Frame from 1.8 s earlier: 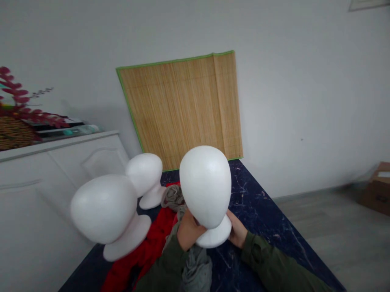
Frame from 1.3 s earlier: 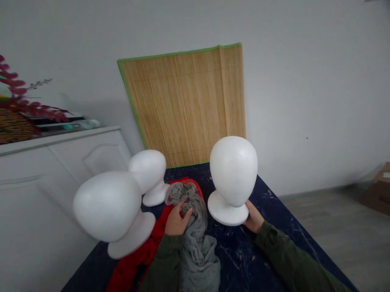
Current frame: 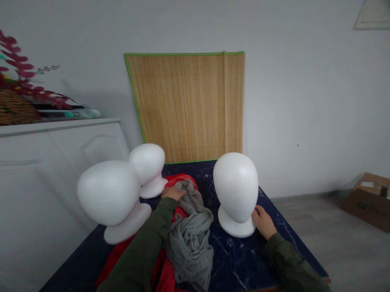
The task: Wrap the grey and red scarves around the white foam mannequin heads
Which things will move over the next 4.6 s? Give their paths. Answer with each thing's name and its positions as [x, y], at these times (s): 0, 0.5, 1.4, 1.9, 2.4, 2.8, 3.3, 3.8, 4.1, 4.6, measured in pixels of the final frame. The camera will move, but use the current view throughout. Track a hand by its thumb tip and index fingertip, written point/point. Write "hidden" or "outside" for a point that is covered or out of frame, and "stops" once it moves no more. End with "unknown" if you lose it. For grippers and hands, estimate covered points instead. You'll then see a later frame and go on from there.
white foam mannequin head: [236, 193] [248, 200] stops
grey scarf: [191, 234] [209, 230] hidden [285, 164] [223, 193] [231, 227] [251, 241] [242, 255] [243, 256] [249, 265]
left hand: [184, 188]/[179, 187] [174, 167]/[180, 171] [160, 143]/[159, 121] [141, 124]/[139, 124] [192, 179]/[201, 176] [214, 235]/[219, 234] [258, 270]/[266, 264] [264, 287]/[273, 283] outside/[266, 283] [223, 256]/[226, 249]
right hand: [252, 209]/[251, 208] [252, 211]/[252, 210] outside [360, 165]/[318, 162] [257, 204]/[258, 196] [274, 220]/[274, 211] [259, 234]/[244, 233] [259, 237]/[241, 229] [254, 256]/[239, 242] [250, 269]/[239, 239]

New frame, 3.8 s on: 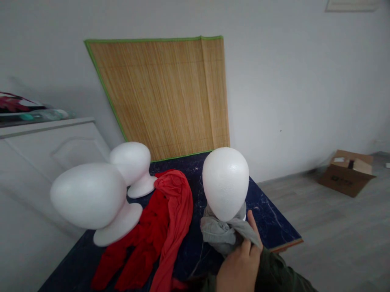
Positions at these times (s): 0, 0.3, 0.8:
grey scarf: [222, 232] [221, 234] [225, 239]
left hand: [247, 256]/[255, 251] [246, 278]/[249, 252] [211, 237]/[214, 231]
right hand: [242, 216]/[227, 212] [237, 232]/[225, 223] [235, 243]/[225, 221]

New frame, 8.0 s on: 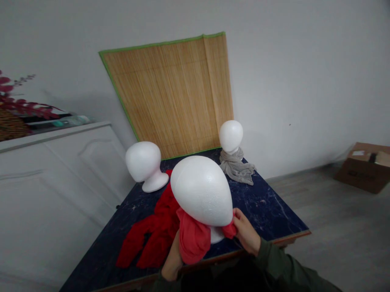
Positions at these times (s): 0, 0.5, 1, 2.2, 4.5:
white foam mannequin head: [203, 195] [203, 195] [203, 195] [214, 170] [239, 154]
coral red scarf: [195, 235] [200, 242] [204, 234] [225, 199] [240, 179]
deep red scarf: [156, 230] [156, 230] [156, 230] [156, 230] [211, 206]
right hand: [229, 213]/[230, 215] [221, 223]/[217, 221] [214, 269]/[224, 215] [242, 204]/[234, 204] [214, 215]/[216, 220]

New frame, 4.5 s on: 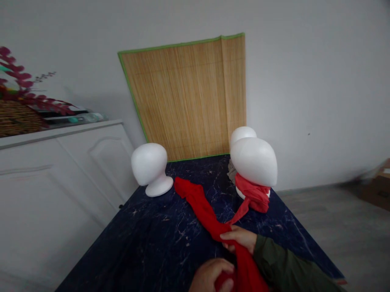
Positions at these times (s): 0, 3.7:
deep red scarf: [219, 231] outside
right hand: [220, 237]/[222, 242] outside

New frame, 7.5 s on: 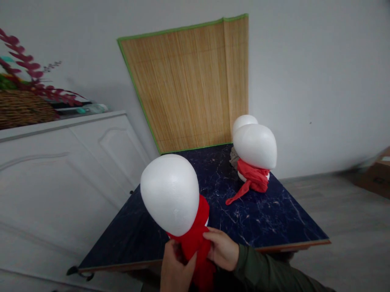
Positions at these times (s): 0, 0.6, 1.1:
left hand: [195, 249]/[186, 237] [159, 250]/[165, 240] [177, 238]/[175, 226]
right hand: [201, 237]/[193, 238] [220, 211]/[217, 217] [209, 221]/[203, 216]

